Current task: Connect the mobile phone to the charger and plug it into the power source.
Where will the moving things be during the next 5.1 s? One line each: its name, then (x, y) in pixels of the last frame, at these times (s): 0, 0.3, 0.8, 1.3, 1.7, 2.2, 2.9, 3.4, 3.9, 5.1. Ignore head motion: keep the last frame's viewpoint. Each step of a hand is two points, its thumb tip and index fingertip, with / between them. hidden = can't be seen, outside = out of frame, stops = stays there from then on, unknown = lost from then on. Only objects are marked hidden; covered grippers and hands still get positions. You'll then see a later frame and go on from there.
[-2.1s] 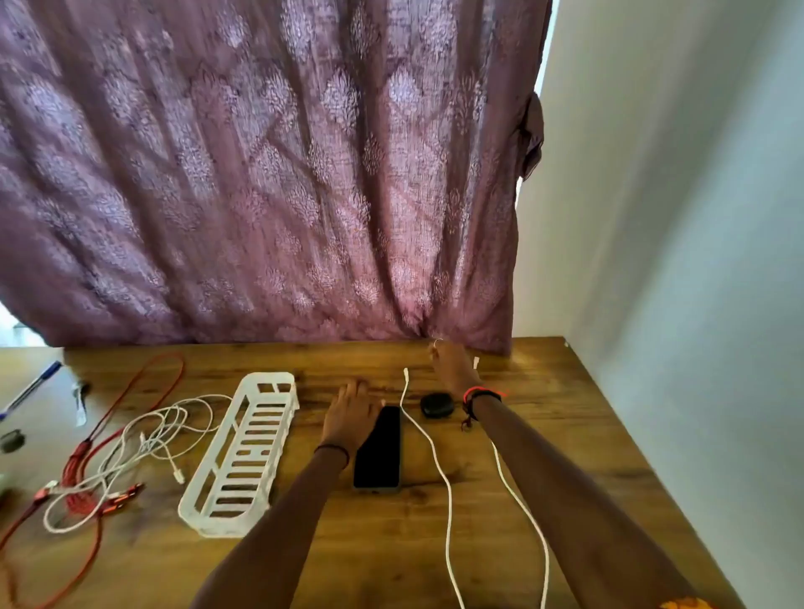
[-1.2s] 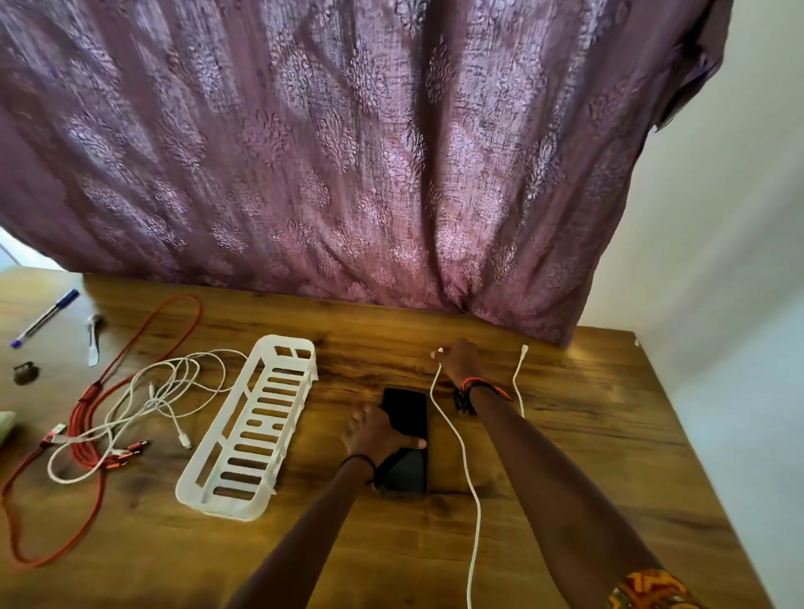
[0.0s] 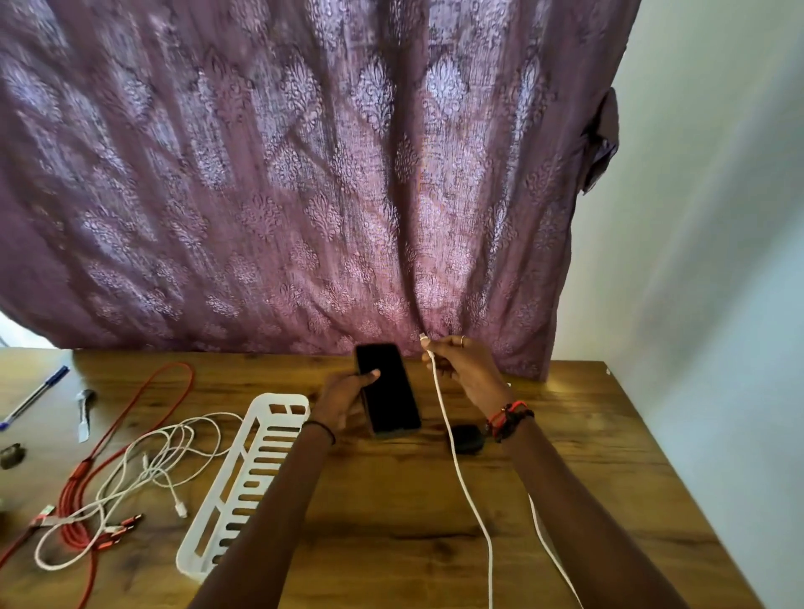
black smartphone: (388, 389) (374, 336) (364, 311) (365, 310) (371, 310) (381, 340) (405, 451) (409, 469) stops
white charging cable: (460, 477) (457, 466) (445, 476) (442, 482) (444, 487) (444, 503) (396, 585) stops
white charging cable: (539, 534) (539, 534) (539, 534) (539, 534) (539, 534) (539, 534) (539, 534) (539, 534) (539, 534) (579, 457)
black earbuds case: (466, 438) (466, 438) (466, 438) (466, 438) (466, 438) (466, 438) (466, 438) (466, 438) (466, 438) (483, 418)
left hand: (380, 376)/(378, 376) (362, 329)/(361, 326) (350, 308)/(350, 309) (352, 306)/(355, 309) (357, 304)/(356, 309) (369, 329)/(367, 329) (399, 433)/(396, 431) (404, 450)/(400, 451) (404, 439)/(385, 434) (493, 433)/(483, 416)
right hand: (422, 342)/(426, 348) (409, 335)/(411, 339) (390, 343)/(393, 349) (387, 347)/(393, 354) (394, 351)/(399, 355) (418, 358)/(414, 384) (519, 426)/(513, 439) (515, 425)/(514, 433) (516, 423)/(517, 427) (512, 398)/(511, 402)

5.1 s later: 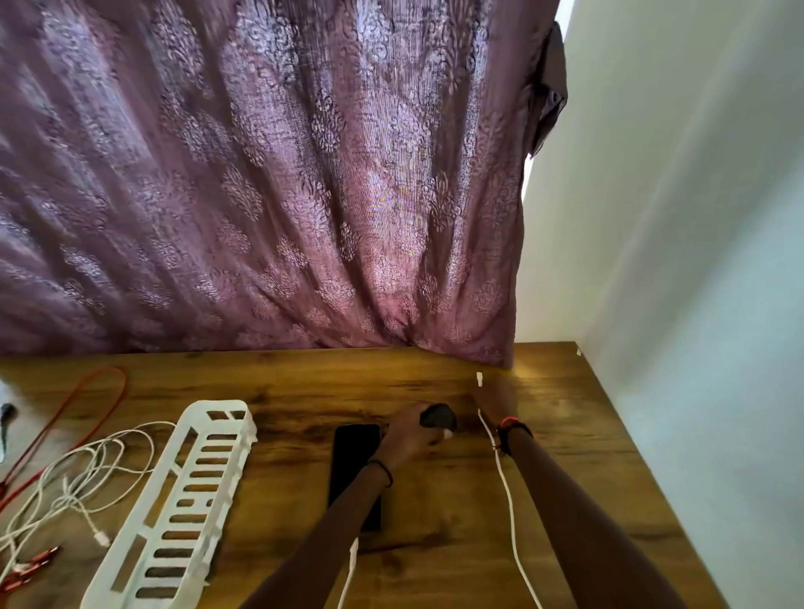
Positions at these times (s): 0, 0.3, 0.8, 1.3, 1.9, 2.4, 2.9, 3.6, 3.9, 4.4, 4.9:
white charging cable: (510, 500) (509, 501) (504, 553) outside outside outside outside outside outside outside outside
black earbuds case: (438, 418) (433, 401) (416, 361) (398, 316) (396, 320) (414, 314) (419, 330) (450, 407) (448, 435) (443, 455) (438, 458)
left hand: (450, 432)/(442, 413) (439, 399)/(433, 387) (409, 347)/(417, 348) (383, 306)/(398, 309) (383, 304)/(398, 310) (407, 304)/(412, 283) (414, 321)/(420, 300) (448, 434)/(441, 388) (447, 460)/(439, 415) (437, 470)/(432, 434) (434, 475)/(432, 443)
right hand: (475, 389)/(475, 393) (472, 385)/(473, 381) (469, 322)/(461, 327) (424, 358)/(432, 361) (406, 360)/(415, 366) (421, 362)/(430, 371) (428, 369)/(430, 377) (463, 413)/(461, 407) (465, 458)/(459, 443) (458, 477)/(457, 470) (457, 479)/(458, 472)

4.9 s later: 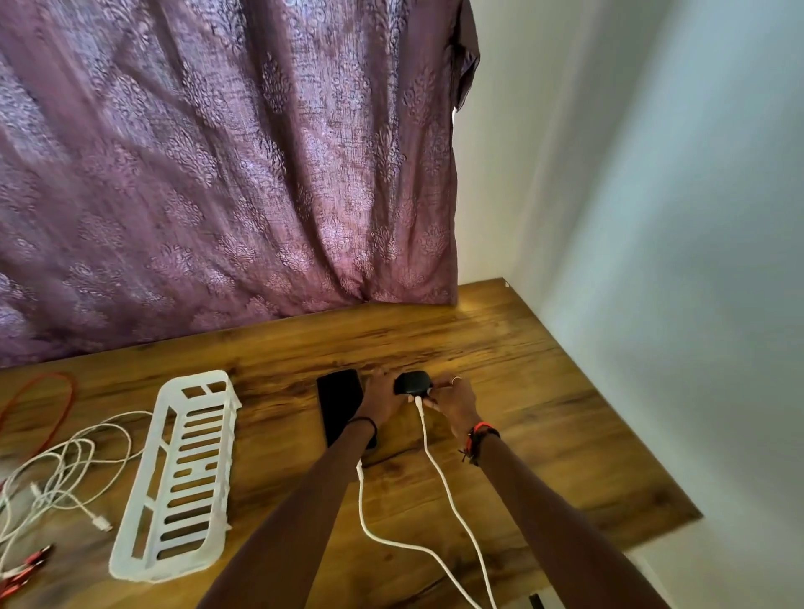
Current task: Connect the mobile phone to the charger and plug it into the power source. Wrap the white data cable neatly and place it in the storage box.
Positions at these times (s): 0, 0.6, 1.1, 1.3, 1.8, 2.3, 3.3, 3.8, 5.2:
left hand: (411, 396)/(404, 374) (451, 382)/(438, 370) (580, 495)/(580, 486) (611, 505)/(605, 486) (613, 504)/(608, 477) (615, 506)/(611, 477) (616, 505)/(612, 477) (545, 431)/(546, 411) (313, 407)/(315, 401)
right hand: (430, 396)/(431, 389) (491, 417)/(488, 414) (669, 566)/(669, 560) outside outside outside outside (653, 512)/(645, 491) (373, 400)/(370, 405)

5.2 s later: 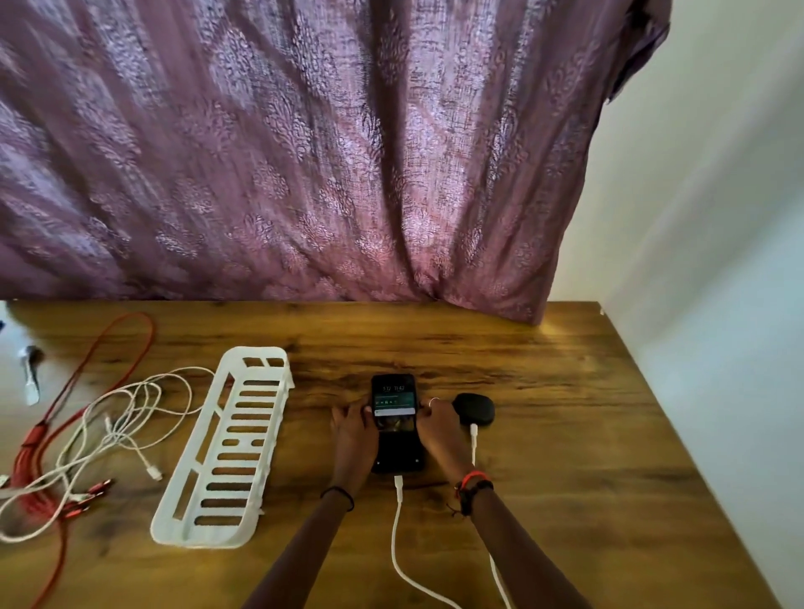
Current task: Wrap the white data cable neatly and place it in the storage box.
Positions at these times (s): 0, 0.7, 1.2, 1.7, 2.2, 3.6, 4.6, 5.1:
black smartphone: (396, 423) (396, 419) (398, 426) (402, 432) (408, 438) (405, 457) (413, 467) (413, 467)
white charging cable: (494, 565) (494, 565) (494, 565) (494, 565) (494, 565) (494, 565) (494, 565) (481, 533)
left hand: (364, 408)/(366, 400) (367, 419)/(372, 404) (370, 430)/(376, 407) (371, 436)/(375, 410) (376, 436)/(381, 412) (373, 452)/(378, 426) (456, 413)/(466, 384) (464, 419)/(469, 391)
right hand: (427, 415)/(424, 422) (427, 412)/(423, 396) (434, 420)/(419, 406) (437, 425)/(424, 416) (442, 436)/(429, 422) (440, 444)/(426, 433) (503, 419)/(495, 414) (489, 430)/(490, 401)

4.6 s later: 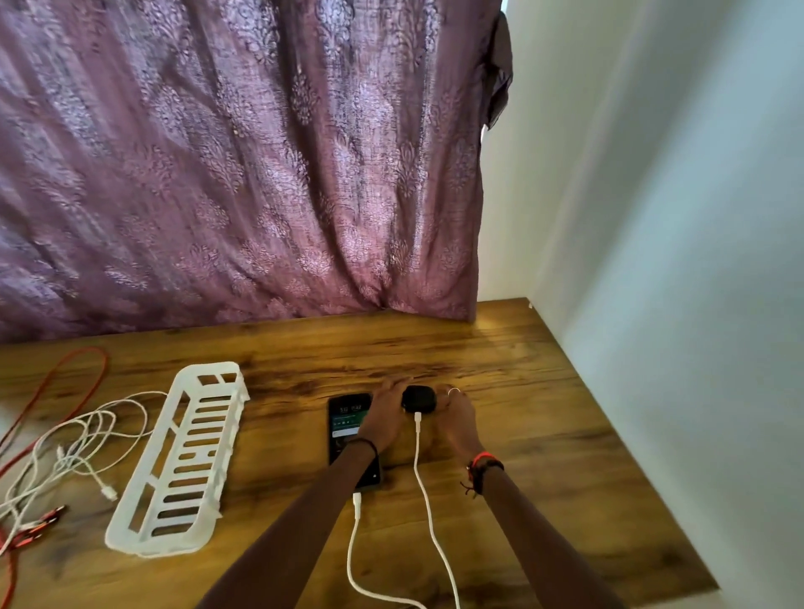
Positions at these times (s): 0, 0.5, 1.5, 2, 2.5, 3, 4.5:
white charging cable: (430, 515) (427, 506) (459, 493) (474, 492) (473, 485) (461, 484) (433, 505)
black earbuds case: (418, 399) (421, 398) (455, 331) (472, 301) (471, 300) (453, 326) (423, 405)
left hand: (402, 404)/(410, 378) (410, 409)/(415, 384) (447, 352)/(441, 306) (461, 328)/(449, 275) (456, 326)/(451, 275) (442, 346)/(435, 304) (416, 418)/(412, 395)
right hand: (443, 403)/(437, 400) (432, 415)/(432, 391) (465, 352)/(476, 310) (484, 327)/(500, 275) (484, 324)/(497, 275) (465, 346)/(474, 305) (436, 424)/(429, 396)

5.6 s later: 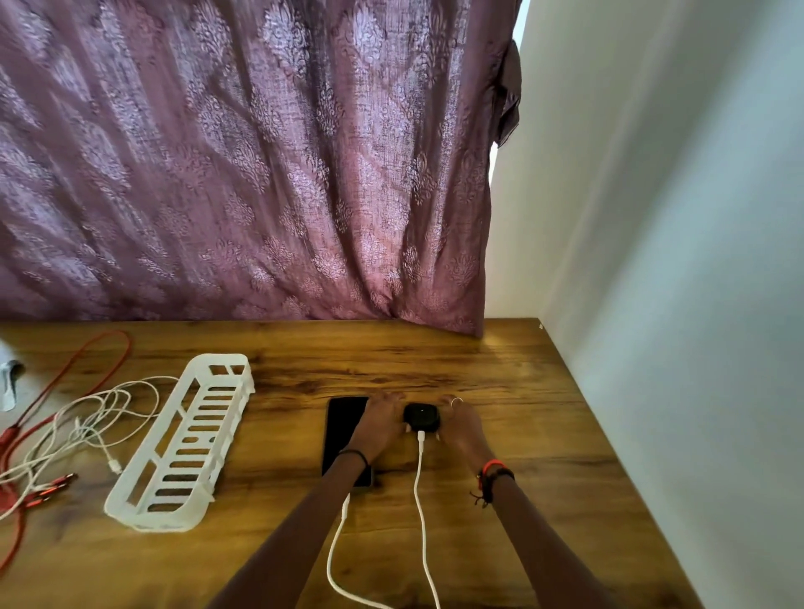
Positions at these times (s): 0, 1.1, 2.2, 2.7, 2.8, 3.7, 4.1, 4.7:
white slotted plastic basket: (183, 441) (183, 441) (203, 409) (209, 398) (200, 399) stops
thin tangled white cable: (88, 424) (88, 424) (88, 424) (88, 424) (88, 424) (54, 413) outside outside
left hand: (408, 418)/(409, 399) (149, 442)/(143, 413) (187, 418)/(201, 392) (178, 404)/(193, 398) (144, 391)/(165, 383) (53, 371)/(59, 368) (9, 309)/(34, 296) outside/(8, 182)
right hand: (444, 430)/(440, 402) (229, 436)/(240, 415) (251, 422)/(241, 420) (258, 401)/(267, 394) (246, 382)/(258, 368) (83, 360)/(93, 356) (22, 274)/(20, 263) outside

